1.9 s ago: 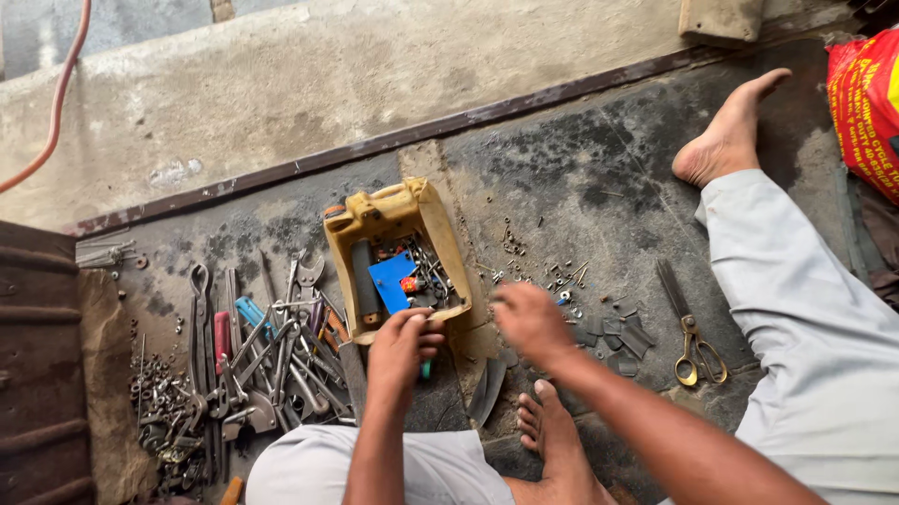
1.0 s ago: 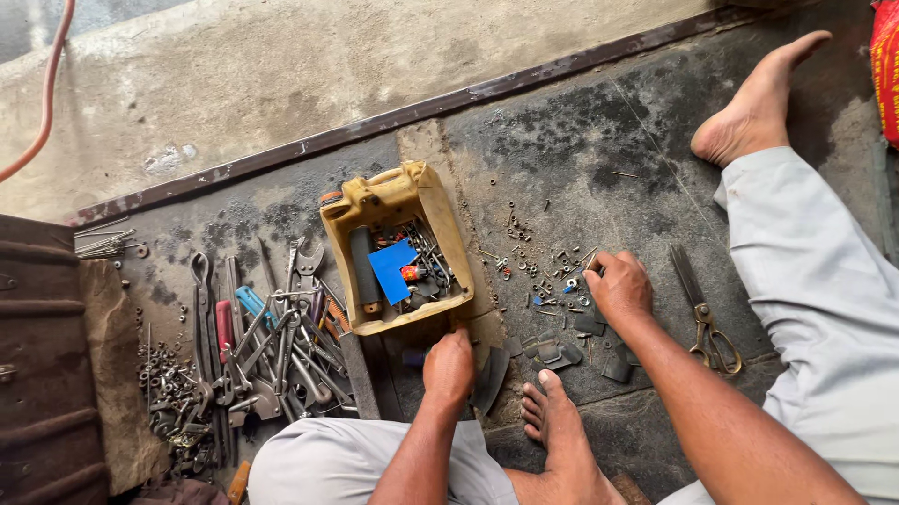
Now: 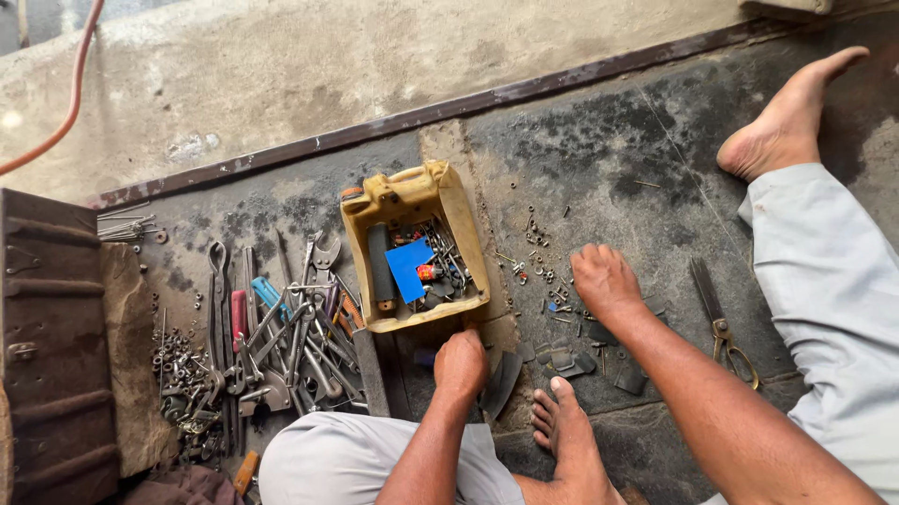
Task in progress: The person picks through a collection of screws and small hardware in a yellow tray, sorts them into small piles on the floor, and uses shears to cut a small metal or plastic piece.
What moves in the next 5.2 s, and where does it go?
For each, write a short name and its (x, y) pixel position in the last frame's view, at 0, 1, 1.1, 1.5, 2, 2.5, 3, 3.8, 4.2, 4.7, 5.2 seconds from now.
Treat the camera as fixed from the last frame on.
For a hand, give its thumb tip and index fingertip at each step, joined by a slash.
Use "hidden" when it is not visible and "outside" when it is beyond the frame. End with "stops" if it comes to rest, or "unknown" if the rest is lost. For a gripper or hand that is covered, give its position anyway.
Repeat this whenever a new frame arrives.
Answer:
left hand: (473, 345)/(476, 346) (494, 328)/(509, 325) (492, 328)/(506, 324) (493, 324)/(509, 329) (479, 317)/(503, 323) (482, 320)/(501, 323) (489, 328)/(503, 329) (465, 302)/(474, 297) (402, 264)/(421, 267) (393, 262)/(411, 262) (399, 259)/(417, 260)
right hand: (590, 270)/(586, 269) (563, 294)/(564, 288) (563, 294)/(567, 289) (548, 295)/(551, 289) (513, 306)/(512, 295) (505, 324)/(505, 313) (541, 284)/(541, 275) (542, 283)/(542, 277) (523, 241)/(522, 234) (456, 266)/(454, 254) (514, 208)/(522, 205)

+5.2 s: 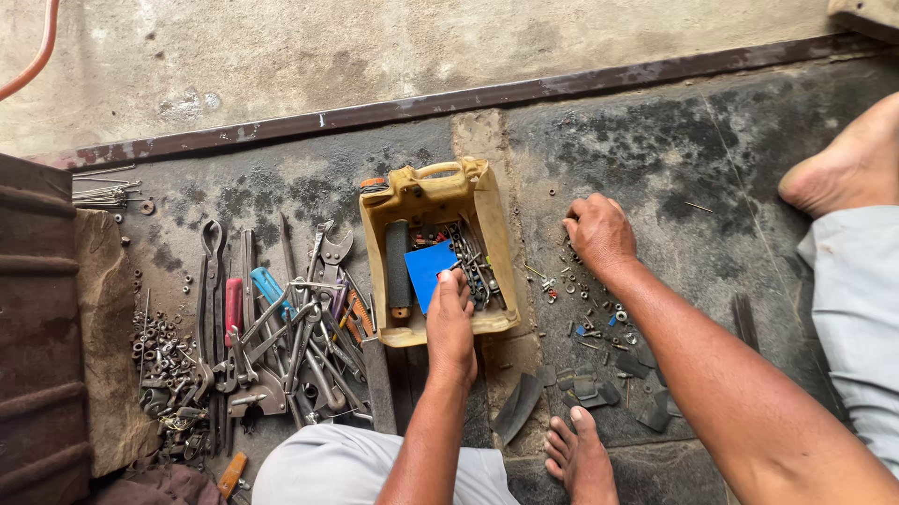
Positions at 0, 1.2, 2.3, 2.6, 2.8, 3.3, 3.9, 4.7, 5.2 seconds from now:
handful of small metal nuts: hidden hidden (573, 238) (583, 241) (604, 248) (573, 246) (571, 248) (460, 297) hidden
left hand: (441, 275)/(455, 271) (445, 275)/(460, 273) (498, 298)/(493, 288) (483, 288)/(486, 279) (480, 285)/(490, 274) (489, 292)/(496, 282) (489, 292)/(496, 282) (447, 277)/(468, 277) (444, 278)/(463, 278)
right hand: (565, 223)/(574, 220) (521, 214)/(522, 208) (568, 247)/(574, 232) (581, 246)/(579, 237) (591, 244)/(593, 239) (572, 249)/(578, 244) (571, 258)/(577, 249) (600, 291)/(600, 279) (633, 355)/(644, 351)

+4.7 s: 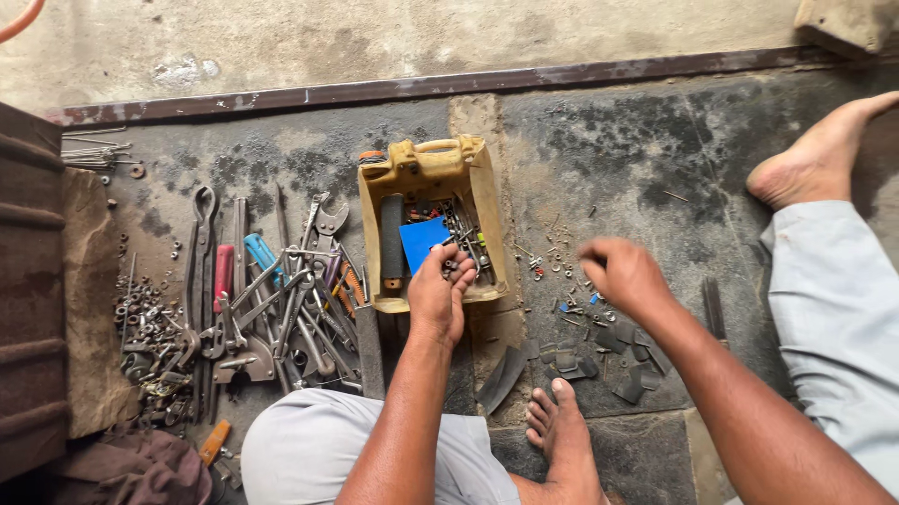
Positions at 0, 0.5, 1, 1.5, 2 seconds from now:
left hand: (437, 248)/(457, 250) (434, 249)/(451, 252) (443, 246)/(454, 245) (505, 267)/(528, 279) (458, 248)/(465, 253)
right hand: (581, 263)/(581, 253) (607, 327)/(617, 324) (578, 316)/(579, 309) (579, 306)/(585, 290) (621, 360)/(624, 347)

